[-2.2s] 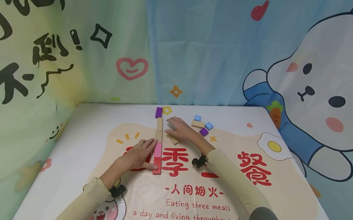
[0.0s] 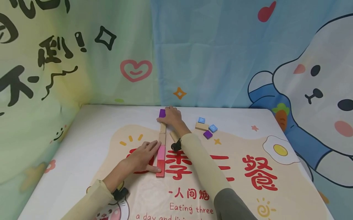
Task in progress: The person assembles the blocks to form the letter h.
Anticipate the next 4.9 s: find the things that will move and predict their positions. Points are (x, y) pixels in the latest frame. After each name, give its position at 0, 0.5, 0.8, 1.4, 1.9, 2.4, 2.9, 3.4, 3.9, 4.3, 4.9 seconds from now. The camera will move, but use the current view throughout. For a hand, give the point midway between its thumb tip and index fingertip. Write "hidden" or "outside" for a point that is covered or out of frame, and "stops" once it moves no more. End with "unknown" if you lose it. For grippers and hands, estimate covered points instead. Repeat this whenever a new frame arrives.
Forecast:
long purple block: (162, 113) (162, 113) (163, 113) (164, 111) (168, 134) (170, 138) (174, 137) stops
right hand: (167, 114) (167, 114) (167, 114) (168, 112) (171, 133) (173, 137) (177, 137) (179, 138) stops

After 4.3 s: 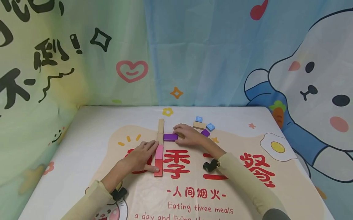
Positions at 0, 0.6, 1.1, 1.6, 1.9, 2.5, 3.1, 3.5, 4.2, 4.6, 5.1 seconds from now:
right hand: (179, 137) (178, 136) (177, 137) (181, 137) (185, 139) (193, 142) (203, 138) (206, 136) (205, 134) (201, 134) (192, 133)

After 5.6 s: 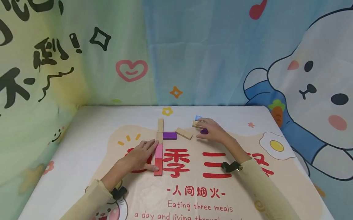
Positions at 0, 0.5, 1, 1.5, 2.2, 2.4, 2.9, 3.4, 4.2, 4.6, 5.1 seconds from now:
small purple square block: (204, 131) (204, 131) (205, 132) (200, 132) (184, 141) (182, 140) (182, 136) stops
right hand: (200, 130) (208, 133) (208, 132) (204, 133) (188, 141) (187, 139) (186, 136) (186, 135) (185, 136) (184, 135) (188, 135)

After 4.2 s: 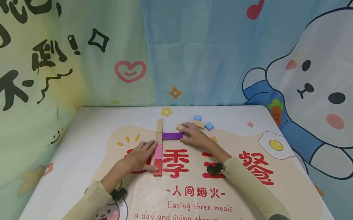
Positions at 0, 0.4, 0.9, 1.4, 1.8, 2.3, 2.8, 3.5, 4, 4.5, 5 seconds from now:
right hand: (184, 136) (184, 135) (188, 135) (201, 132) (212, 128) stops

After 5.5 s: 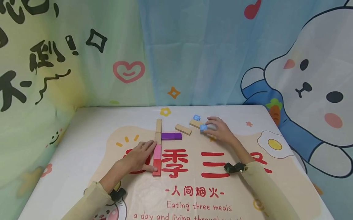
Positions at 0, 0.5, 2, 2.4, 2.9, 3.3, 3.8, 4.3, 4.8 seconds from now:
light blue square block: (204, 128) (190, 137) (185, 136) stops
right hand: (208, 128) (195, 136) (190, 135) (190, 135) (190, 135) (190, 136) (193, 131) (201, 123) (202, 117)

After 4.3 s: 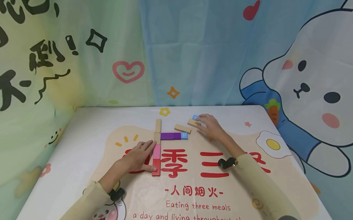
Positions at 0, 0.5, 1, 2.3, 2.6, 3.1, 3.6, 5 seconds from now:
light blue square block: (195, 117) (195, 117) (196, 118) (197, 118) (197, 115) (193, 134) stops
right hand: (200, 123) (201, 117) (199, 118) (200, 117) (199, 116) (195, 133) stops

